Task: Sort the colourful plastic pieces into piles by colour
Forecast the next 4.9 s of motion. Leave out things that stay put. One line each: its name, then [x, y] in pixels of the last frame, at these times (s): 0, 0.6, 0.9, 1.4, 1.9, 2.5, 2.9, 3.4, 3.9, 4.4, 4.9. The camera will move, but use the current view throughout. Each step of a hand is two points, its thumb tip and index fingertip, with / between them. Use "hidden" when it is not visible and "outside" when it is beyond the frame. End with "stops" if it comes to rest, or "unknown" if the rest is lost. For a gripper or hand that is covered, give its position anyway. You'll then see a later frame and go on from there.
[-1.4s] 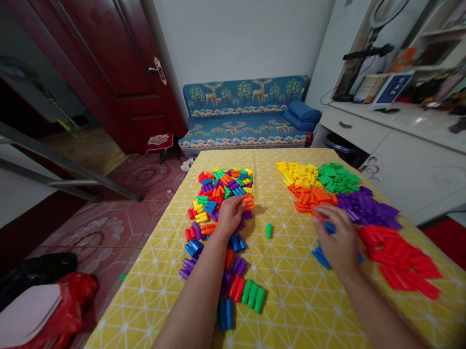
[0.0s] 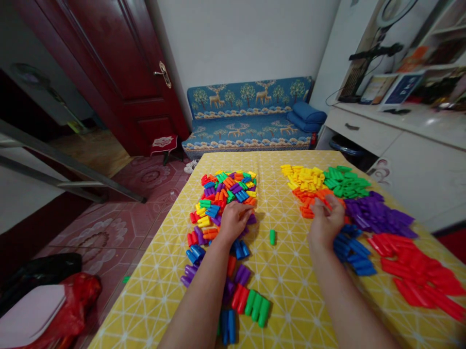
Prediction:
single green plastic tube: [272, 237] [264, 234] [260, 230] [318, 181] hidden hidden hidden hidden hidden hidden hidden
blue plastic tube piece: hidden hidden hidden hidden hidden [248, 198] [248, 198] [248, 198] [248, 198] [250, 200] [262, 197]
orange plastic tube piece: hidden hidden hidden hidden hidden [246, 206] [251, 206] [251, 209] [250, 212] [250, 215] [257, 216]
left hand: [251, 210]/[255, 208] [250, 211]/[255, 209] [250, 211]/[255, 209] [250, 210]/[254, 209] [247, 208]/[252, 206] [247, 209]/[243, 195] [249, 212]/[250, 202] [252, 214]/[253, 206] [249, 213]/[252, 205] [251, 217]/[256, 211] [247, 215]/[256, 212]
right hand: [315, 201]/[325, 195] [270, 239]/[263, 234] [263, 235]/[260, 230] [311, 183]/[314, 181] [274, 202]/[276, 191] [255, 220]/[253, 203] [256, 212]/[256, 204] [257, 212]/[252, 198] [250, 207]/[251, 193] [253, 206]/[252, 198] [267, 201]/[264, 203]

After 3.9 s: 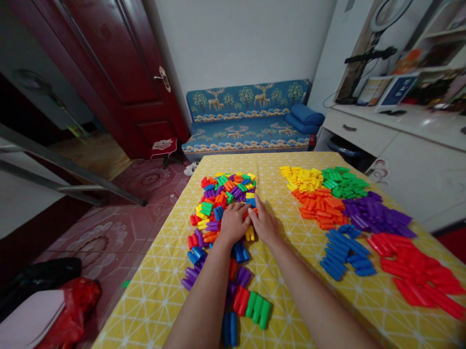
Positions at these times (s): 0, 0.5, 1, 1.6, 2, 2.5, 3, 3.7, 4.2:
blue plastic tube piece: [251, 203] [250, 202] [261, 199] [318, 237] hidden hidden hidden hidden hidden
orange plastic tube piece: [250, 215] [250, 218] [257, 218] [258, 217] [258, 217] [254, 219] [257, 218] [248, 220] [255, 227]
left hand: [249, 215]/[252, 207] [251, 219]/[256, 213] [247, 217]/[255, 214] [247, 217]/[255, 215] [248, 216]/[255, 215] [249, 214]/[252, 209] [250, 213]/[251, 204] [240, 208]/[245, 204] [257, 219]/[253, 217]
right hand: [250, 209]/[250, 196] [253, 208]/[252, 201] [266, 203]/[263, 206] [326, 241]/[321, 237] [317, 250]/[315, 245] [261, 233]/[253, 212] [261, 224]/[258, 212] [257, 229]/[249, 213] [260, 230]/[251, 210]

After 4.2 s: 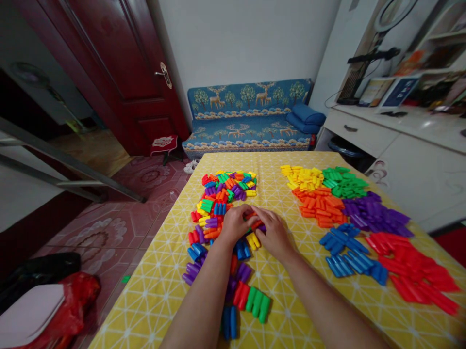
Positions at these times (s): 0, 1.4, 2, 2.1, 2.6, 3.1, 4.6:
orange plastic tube piece: [256, 224] [272, 209] [323, 207] hidden hidden hidden hidden
orange plastic tube piece: hidden [265, 221] [265, 221] [265, 221] [258, 221] [310, 204] hidden
left hand: [258, 217]/[253, 214] [260, 225]/[260, 214] [251, 216]/[256, 214] [249, 211]/[254, 210] [247, 207]/[251, 205] [256, 219]/[255, 215] [251, 213]/[255, 212]
right hand: [261, 227]/[251, 207] [273, 212]/[275, 204] [313, 205]/[325, 195] [289, 210]/[293, 200] [261, 217]/[259, 216] [305, 203]/[308, 198] [273, 223]/[264, 211]

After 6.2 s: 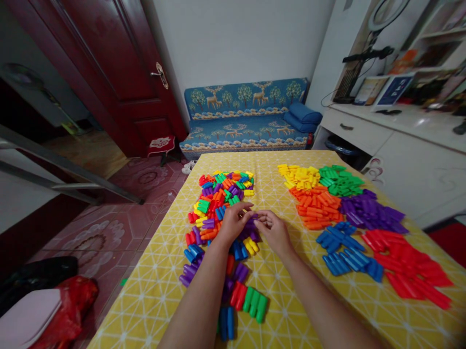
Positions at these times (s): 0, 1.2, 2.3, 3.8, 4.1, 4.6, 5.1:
purple plastic tube piece: [252, 221] [261, 218] hidden hidden hidden hidden hidden
heap of mixed-colour plastic pieces: [218, 206] [218, 206] [218, 206] [218, 206] [228, 211] [228, 207] [225, 216]
left hand: [253, 212]/[254, 206] [251, 220]/[257, 220] [252, 218]/[256, 217] [249, 175]/[243, 163] [251, 186]/[255, 178] [256, 221]/[268, 215] [218, 177]/[215, 175]
right hand: [255, 222]/[256, 215] [258, 224]/[258, 211] [297, 212]/[295, 203] [259, 213]/[258, 210] [263, 210]/[262, 207] [269, 207]/[266, 206] [269, 207]/[266, 205]

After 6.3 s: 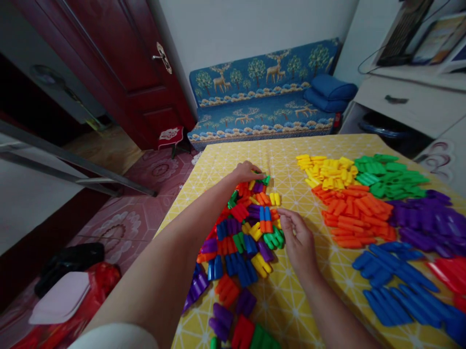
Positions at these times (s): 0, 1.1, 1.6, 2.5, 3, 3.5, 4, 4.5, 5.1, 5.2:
red plastic tube piece: hidden [244, 227] [244, 227] [259, 235] [271, 230] outside outside outside stops
heap of mixed-colour plastic pieces: [239, 227] [231, 235] [227, 238] [229, 245] stops
green four-tube plastic piece: [264, 339] [264, 339] [264, 339] [264, 339] [264, 339] [264, 339] [264, 339] [255, 311] [257, 287] [258, 283]
red two-tube plastic piece: [243, 333] [243, 333] [243, 333] [243, 333] [243, 333] [243, 333] [243, 333] [236, 312] hidden hidden
left hand: [263, 177]/[258, 173] [212, 218]/[209, 202] [202, 207]/[206, 197] [252, 231]/[264, 230] [258, 236]/[266, 222] [258, 235]/[265, 230] [258, 235]/[264, 231] [248, 226]/[254, 222] [239, 222]/[245, 217] [242, 225]/[249, 218]
right hand: [284, 217]/[278, 211] [264, 229]/[268, 205] [257, 233]/[261, 207] [259, 238]/[259, 219] [268, 233]/[273, 219] outside outside [239, 313]/[247, 260] [256, 255]/[254, 233] [258, 249]/[258, 227]

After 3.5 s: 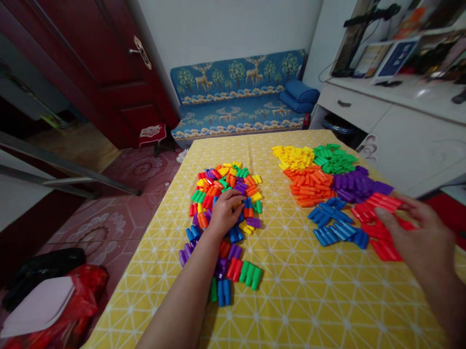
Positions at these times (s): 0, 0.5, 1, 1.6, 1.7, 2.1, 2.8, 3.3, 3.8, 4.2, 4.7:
red plastic tube piece: [384, 203] [383, 215] stops
green four-tube plastic piece: [250, 274] [250, 274] [243, 255] [244, 235] [244, 231] [246, 235] stops
red two-tube plastic piece: [234, 269] [234, 269] [229, 258] hidden hidden hidden hidden hidden hidden hidden hidden
purple plastic tube piece: hidden hidden [236, 183] [236, 183] [236, 183] [236, 183] [236, 183] [236, 183] [238, 183] [238, 196] [234, 207]
left hand: [243, 203]/[248, 199] [243, 203]/[248, 201] [235, 194]/[240, 193] [228, 194]/[232, 191] [231, 198]/[236, 192] [231, 203]/[240, 193] [240, 202]/[243, 198] [228, 195]/[228, 180] [239, 194]/[246, 180] [238, 200]/[242, 195] [229, 210]/[236, 210]
right hand: [378, 209]/[392, 192] [370, 225]/[378, 206] [231, 262]/[236, 221] [242, 217]/[240, 202] [244, 213]/[243, 197] [244, 215]/[238, 205] [252, 203]/[250, 202] [250, 205]/[250, 194] [252, 206]/[250, 196] [249, 204]/[250, 196] [237, 211]/[237, 201]

